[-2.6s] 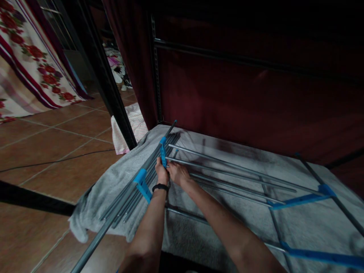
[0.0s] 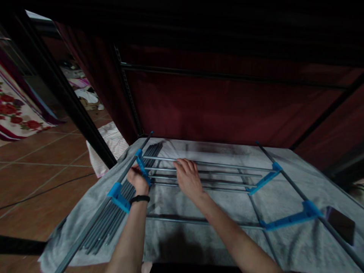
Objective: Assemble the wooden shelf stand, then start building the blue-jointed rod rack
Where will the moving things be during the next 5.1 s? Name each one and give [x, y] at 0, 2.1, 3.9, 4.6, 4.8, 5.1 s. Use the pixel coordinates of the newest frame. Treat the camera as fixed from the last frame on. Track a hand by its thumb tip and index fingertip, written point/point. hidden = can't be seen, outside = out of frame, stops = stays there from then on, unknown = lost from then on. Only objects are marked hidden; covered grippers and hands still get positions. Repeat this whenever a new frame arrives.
right hand: [177, 173]/[172, 165] [184, 165]/[180, 163] [181, 164]/[179, 164] [201, 170]/[196, 164] [248, 184]/[245, 180] [271, 180]/[279, 173]

